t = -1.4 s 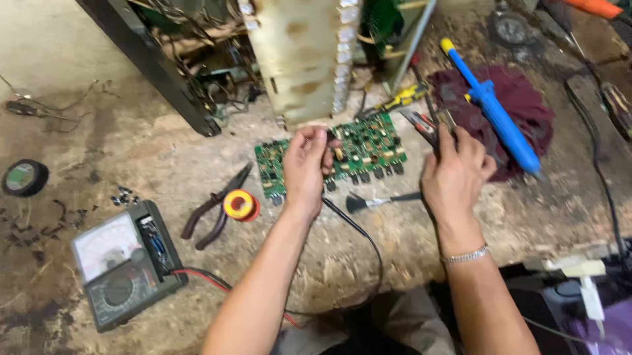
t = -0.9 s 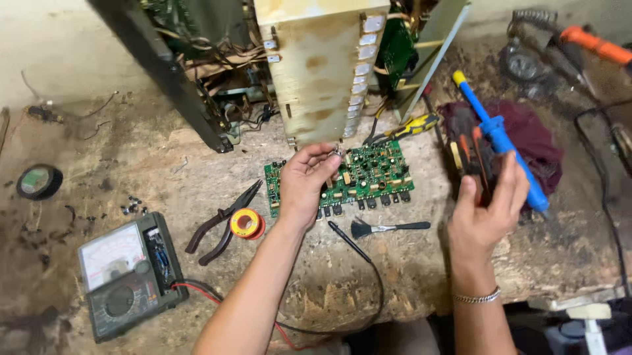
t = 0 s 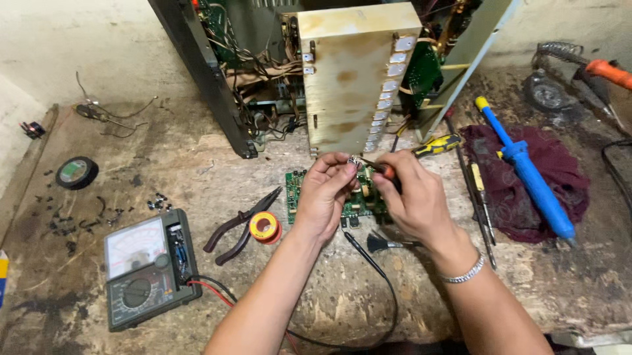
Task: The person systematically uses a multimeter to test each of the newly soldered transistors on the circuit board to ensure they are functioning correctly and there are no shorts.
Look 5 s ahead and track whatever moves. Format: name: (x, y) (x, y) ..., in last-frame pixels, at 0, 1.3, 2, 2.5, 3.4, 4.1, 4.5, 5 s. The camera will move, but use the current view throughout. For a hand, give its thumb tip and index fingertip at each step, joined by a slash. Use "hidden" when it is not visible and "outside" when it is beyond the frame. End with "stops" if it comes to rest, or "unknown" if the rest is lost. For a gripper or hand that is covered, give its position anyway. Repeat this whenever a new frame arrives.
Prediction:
green circuit board: (354, 195) (354, 195) (354, 195) (354, 195) (360, 196) (371, 186) (375, 182) (374, 179)
orange and black utility knife: (389, 174) (408, 186) (385, 185) (495, 226) (495, 226) hidden hidden hidden
small black transistor: (354, 162) (363, 172) (357, 169) (352, 169) (331, 158) (367, 187) hidden hidden
left hand: (352, 168)/(344, 158) (356, 171)/(364, 165) (361, 177)/(355, 173) (355, 177)/(351, 168) (327, 164)/(323, 157) (368, 191)/(364, 185) (369, 173)/(369, 169) (377, 167)/(379, 163)
right hand: (371, 177)/(376, 162) (390, 174)/(391, 150) (379, 177)/(377, 164) (439, 142)/(447, 129) (391, 206)/(390, 195) (401, 183)/(400, 184) (411, 165)/(408, 164) (410, 168)/(405, 162)

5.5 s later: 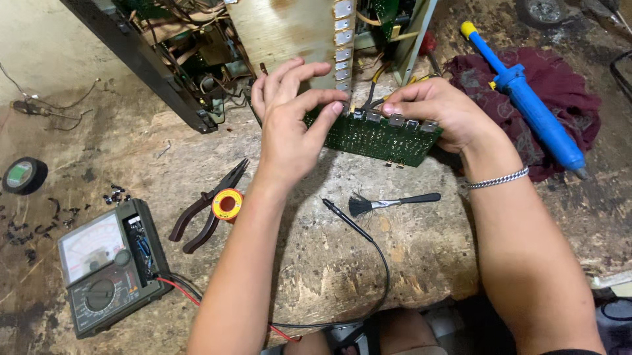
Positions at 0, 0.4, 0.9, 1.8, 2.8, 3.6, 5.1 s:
green circuit board: (348, 130) (347, 131) (348, 130) (348, 130) (345, 133) (344, 132) (321, 130)
left hand: (343, 106)/(345, 100) (343, 101)/(346, 98) (344, 98)/(347, 98) (346, 103)/(348, 100) (341, 112)/(349, 107) (342, 111)/(346, 106) (336, 110)/(322, 87)
right hand: (384, 113)/(381, 113) (385, 113)/(381, 112) (387, 112)/(383, 110) (383, 114)/(380, 113) (383, 117)/(380, 116) (381, 120)/(382, 120) (340, 116)/(337, 105)

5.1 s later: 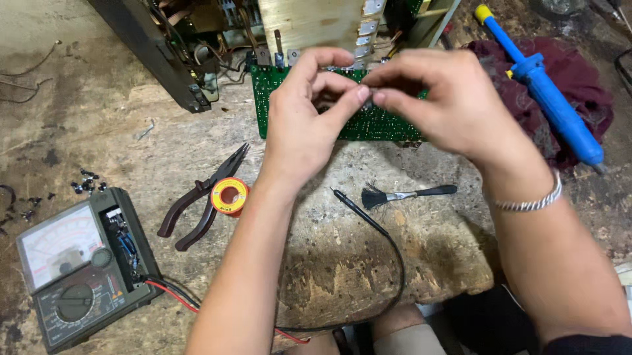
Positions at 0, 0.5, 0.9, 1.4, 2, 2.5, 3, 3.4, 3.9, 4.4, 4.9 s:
green circuit board: (346, 114) (350, 106) (351, 104) (353, 103) (355, 107) stops
small black transistor: (366, 91) (371, 64) (369, 60) (369, 59) stops
left hand: (368, 91)/(353, 63) (327, 75)/(315, 58) (340, 85)/(322, 51) (340, 89)/(324, 49) (354, 91)/(318, 55) (360, 75)/(321, 58) (358, 76)/(321, 58) stops
right hand: (369, 98)/(366, 85) (372, 50)/(377, 46) (371, 54)/(367, 43) (371, 55)/(367, 47) (364, 55)/(367, 48) (361, 57)/(355, 48) (371, 65)/(361, 51) (370, 65)/(363, 50) (370, 64)/(362, 49) (367, 63)/(360, 48) (366, 60)/(358, 44)

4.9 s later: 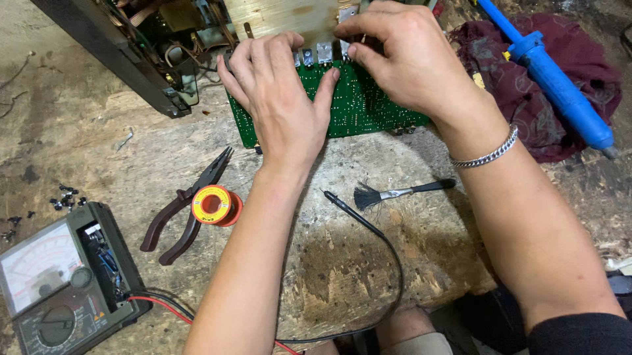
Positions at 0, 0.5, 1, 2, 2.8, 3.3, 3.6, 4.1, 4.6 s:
green circuit board: (337, 103) (336, 101) (335, 106) (335, 107) (338, 107) (337, 106) (337, 107) (343, 128) (350, 176)
small black transistor: (346, 49) (344, 49) (347, 53) (339, 63) (341, 59) (340, 64) (339, 67) (355, 132) (369, 195)
left hand: (337, 70)/(300, 49) (336, 69)/(300, 48) (343, 68)/(297, 52) (344, 75)/(308, 62) (342, 76)/(309, 63) (341, 76)/(308, 63) (340, 79)/(302, 66) (361, 155)/(344, 146) (372, 201)/(365, 189)
right hand: (348, 49)/(338, 32) (348, 49)/(341, 33) (352, 56)/(343, 40) (346, 64)/(345, 49) (344, 56)/(339, 42) (346, 64)/(341, 50) (344, 67)/(344, 51) (363, 131)/(364, 119) (394, 207)/(386, 194)

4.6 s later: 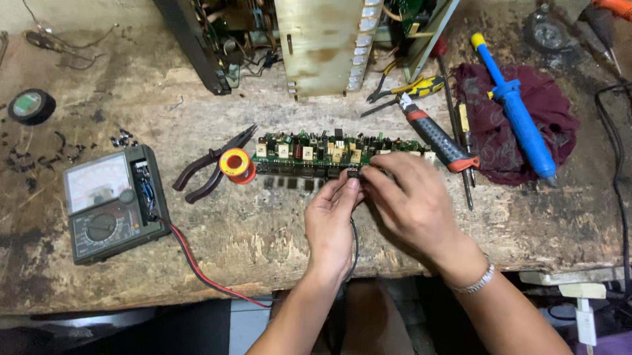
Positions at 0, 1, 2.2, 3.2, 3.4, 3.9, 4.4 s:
green circuit board: (341, 158) (339, 175) (337, 179) (318, 163) (317, 165) (330, 56) (332, 52)
small black transistor: (353, 175) (338, 208) (325, 209) (314, 188) (311, 188) (298, 115) (294, 93)
left hand: (355, 183)/(352, 175) (328, 205)/(330, 200) (317, 199)/(324, 199) (311, 169)/(314, 176) (305, 172)/(311, 176) (303, 119)/(307, 110) (301, 106)/(301, 86)
right hand: (367, 183)/(362, 170) (359, 234)/(371, 200) (350, 236)/(358, 209) (341, 153)/(359, 131) (321, 140)/(345, 136) (350, 85)/(373, 61) (353, 80)/(372, 62)

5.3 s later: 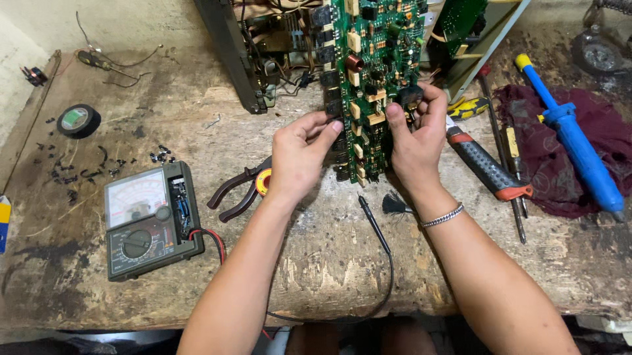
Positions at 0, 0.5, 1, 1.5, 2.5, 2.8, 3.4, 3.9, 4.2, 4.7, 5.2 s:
green circuit board: (373, 74) (374, 78) (371, 83) (371, 82) (369, 84) (370, 84) (369, 96) (368, 97) (367, 98) (371, 91) (401, 64)
small black transistor: (335, 118) (333, 118) (334, 117) (334, 118) (335, 118) (334, 118) (334, 120) (332, 119) (333, 118) (320, 109) (326, 120)
left hand: (334, 125)/(337, 114) (337, 127)/(331, 113) (334, 124)/(330, 116) (339, 125)/(332, 118) (338, 125)/(333, 118) (336, 125)/(334, 116) (340, 125)/(334, 118) (339, 124)/(342, 119) (338, 122)/(342, 117) (321, 116)/(323, 107) (312, 121)/(328, 111)
right hand: (395, 103)/(419, 83) (394, 101)/(418, 83) (394, 103)/(417, 86) (394, 104)/(416, 86) (392, 106)/(413, 88) (392, 106)/(414, 88) (390, 106)/(413, 88) (389, 106)/(414, 91) (389, 106)/(414, 90) (392, 104)/(416, 89) (411, 95)/(439, 85)

